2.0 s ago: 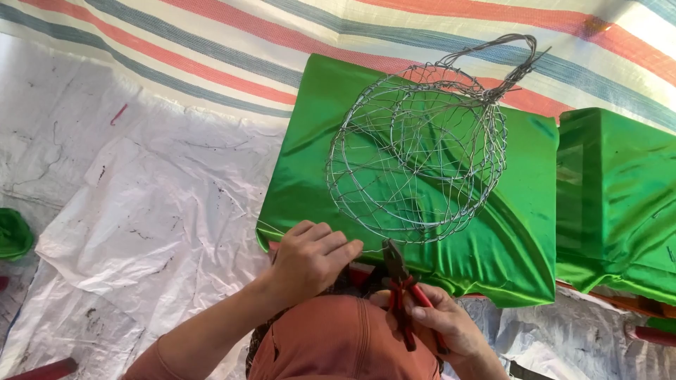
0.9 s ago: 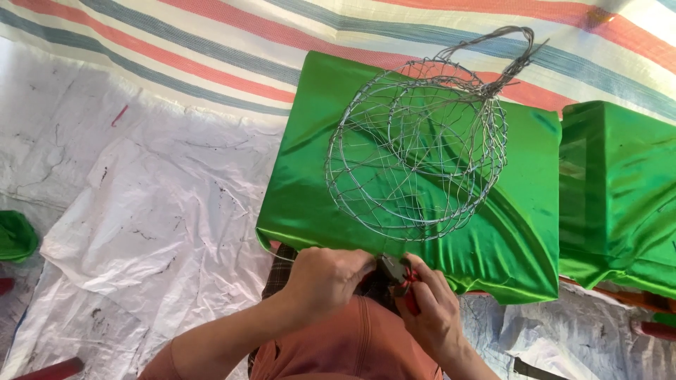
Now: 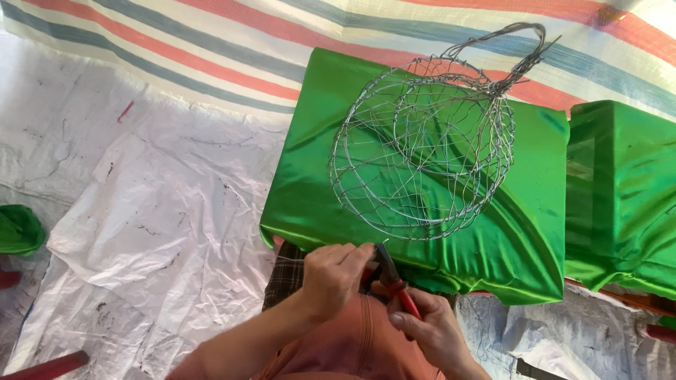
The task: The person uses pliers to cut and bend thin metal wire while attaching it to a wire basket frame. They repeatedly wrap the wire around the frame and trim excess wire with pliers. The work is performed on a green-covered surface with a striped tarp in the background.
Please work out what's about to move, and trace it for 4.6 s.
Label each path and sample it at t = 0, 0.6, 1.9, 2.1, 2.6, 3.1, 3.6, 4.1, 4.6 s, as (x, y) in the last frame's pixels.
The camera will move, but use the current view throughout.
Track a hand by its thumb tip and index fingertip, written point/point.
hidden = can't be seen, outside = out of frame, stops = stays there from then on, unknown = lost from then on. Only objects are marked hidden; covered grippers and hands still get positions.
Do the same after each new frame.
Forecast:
red-handled pliers: (395, 285) (416, 284) (432, 277) (436, 278) (434, 279) (426, 278) (480, 278) (415, 280) (471, 288)
long thin wire strand: (338, 260) (346, 261) (351, 253) (351, 253) (346, 247) (346, 249) (420, 234) (438, 221) (440, 209)
left hand: (370, 251)/(371, 248) (377, 265)/(378, 264) (374, 258)/(381, 247) (372, 261)/(378, 250) (358, 248)/(360, 245) (361, 252)/(365, 244) (345, 236)/(358, 226) (368, 249)/(387, 238) (379, 253)/(397, 235)
right hand: (388, 315)/(394, 318) (407, 315)/(412, 303) (425, 307)/(426, 298) (429, 308)/(426, 270) (434, 312)/(427, 306) (426, 307)/(415, 303) (466, 305)/(459, 283) (416, 311)/(404, 296) (450, 300)/(462, 292)

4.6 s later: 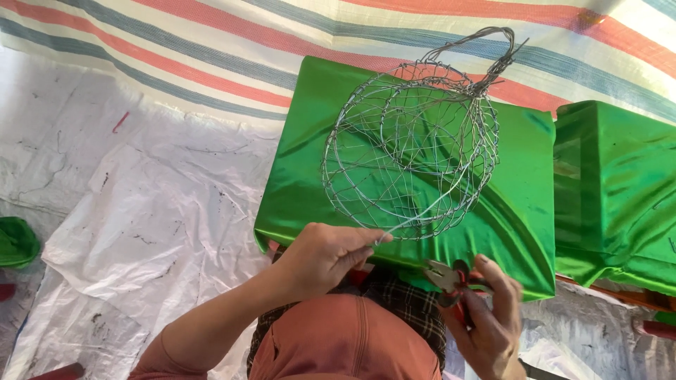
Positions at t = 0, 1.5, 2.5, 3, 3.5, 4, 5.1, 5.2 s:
red-handled pliers: (463, 285) (497, 214) stops
long thin wire strand: (429, 207) (453, 184) (458, 213) (374, 151) (341, 89) (368, 90) (420, 187) (418, 186)
left hand: (370, 251)/(388, 234) (395, 241)/(412, 239) (287, 190)/(285, 172) (394, 162)/(403, 159) (373, 97)/(382, 91) (400, 79)/(407, 65) (414, 197)/(413, 199) (412, 199)/(414, 196)
right hand: (443, 297)/(454, 289) (439, 316)/(435, 304) (474, 206)/(461, 199) (401, 216)/(386, 201) (409, 252)/(402, 236) (414, 257)/(408, 245) (406, 257)/(397, 246) (404, 260)/(396, 249)

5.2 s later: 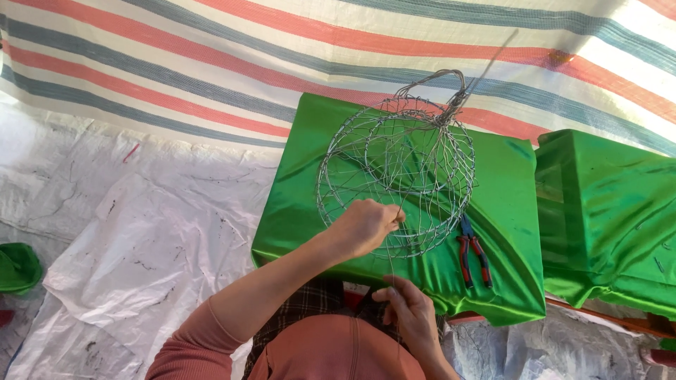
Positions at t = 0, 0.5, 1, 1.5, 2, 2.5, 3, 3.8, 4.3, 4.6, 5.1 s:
long thin wire strand: (402, 215) (407, 206) (409, 203) (409, 203) (406, 207) (401, 213) (405, 206) (384, 246) (390, 237) stops
wire basket frame: (398, 175) (398, 175) (398, 175) (398, 175) (398, 175) (398, 175) (390, 174) (389, 170) (388, 168) stops
left hand: (397, 228)/(399, 225) (400, 221)/(406, 210) (397, 225)/(405, 204) (391, 229)/(406, 203) (396, 226)/(402, 211) (399, 215)/(396, 221) (395, 224)/(403, 205) (377, 254)/(381, 249) (380, 232)/(394, 239) stops
right hand: (392, 288)/(384, 277) (373, 288)/(369, 279) (366, 290)/(366, 290) (356, 284)/(358, 287) (347, 287)/(356, 274) (362, 268)/(369, 259) (365, 269)/(375, 259) (377, 271)/(383, 263) (413, 252)/(399, 248) (417, 221)/(424, 213) (425, 240)/(409, 242)

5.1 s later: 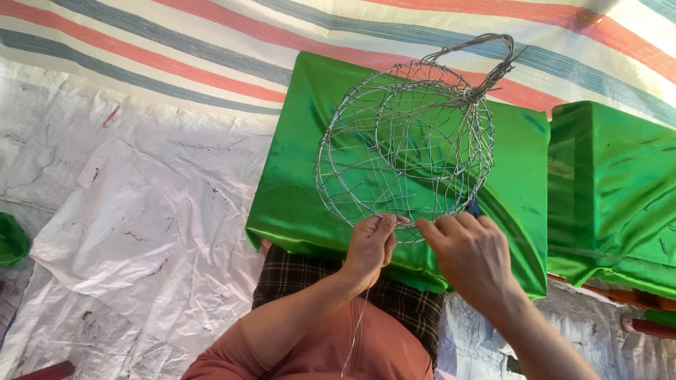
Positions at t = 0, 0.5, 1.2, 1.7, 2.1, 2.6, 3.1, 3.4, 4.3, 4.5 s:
long thin wire strand: (408, 224) (409, 222) (400, 222) (398, 222) (402, 222) (403, 221) (409, 217) (413, 213) (426, 210) (430, 208)
left hand: (389, 216)/(406, 221) (393, 213)/(408, 220) (390, 208)/(414, 215) (387, 207)/(413, 216) (389, 210)/(414, 217) (387, 210)/(414, 219) (390, 237)/(403, 221) (397, 225)/(403, 219) stops
right hand: (442, 228)/(423, 229) (434, 243)/(422, 230) (403, 249)/(387, 242) (384, 251)/(385, 245) (416, 251)/(425, 244) (383, 257)/(384, 255) (383, 262)/(391, 254) (430, 221)/(430, 211) (522, 203)/(555, 184) (506, 195)/(515, 167)

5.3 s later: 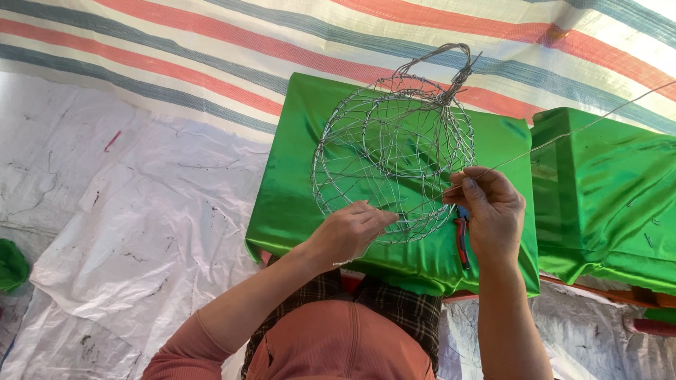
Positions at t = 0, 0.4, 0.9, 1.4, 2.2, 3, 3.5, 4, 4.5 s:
red-handled pliers: (463, 225) (463, 225) (463, 225) (463, 225) (463, 225) (463, 225) (463, 225) (463, 218) (481, 252)
long thin wire strand: (444, 193) (441, 198) (433, 199) (404, 216) (402, 219) (401, 216) (392, 217) (386, 223) (386, 223)
left hand: (385, 230)/(397, 217) (389, 228)/(396, 218) (392, 213)/(393, 199) (395, 202)/(386, 203) (398, 203)/(389, 202) (404, 205)/(396, 206) (402, 204)/(400, 196) (373, 213)/(383, 199) (379, 222)/(387, 195)
right hand: (467, 182)/(467, 172) (448, 193)/(464, 175) (444, 195)/(458, 186) (412, 234)/(412, 238) (426, 224)/(403, 226) (394, 238)/(382, 226) (390, 243)/(375, 238) (454, 240)/(467, 243) (457, 297)/(458, 292)

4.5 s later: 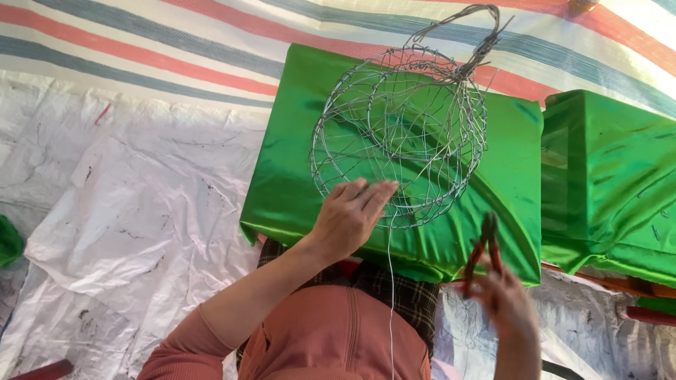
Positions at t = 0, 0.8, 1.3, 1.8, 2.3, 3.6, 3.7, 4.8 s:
red-handled pliers: (488, 243) (399, 244) (390, 250) (383, 254) (406, 246) (409, 267) (408, 266) (419, 257)
long thin wire strand: (391, 220) (384, 230) (390, 226) (368, 236) (379, 230) (393, 207) (391, 206) (391, 221)
left hand: (383, 210)/(394, 183) (398, 200)/(392, 196) (396, 197)/(388, 199) (395, 199)/(390, 202) (399, 198)/(394, 204) (383, 227)/(389, 225) (384, 227)/(390, 217) (388, 235)/(395, 230)
right hand: (460, 287)/(461, 282) (414, 292)/(409, 273) (393, 283)/(371, 255) (365, 272)/(359, 276) (416, 268)/(419, 238) (411, 311)/(405, 280) (410, 308)/(404, 273) (440, 287)/(420, 277)

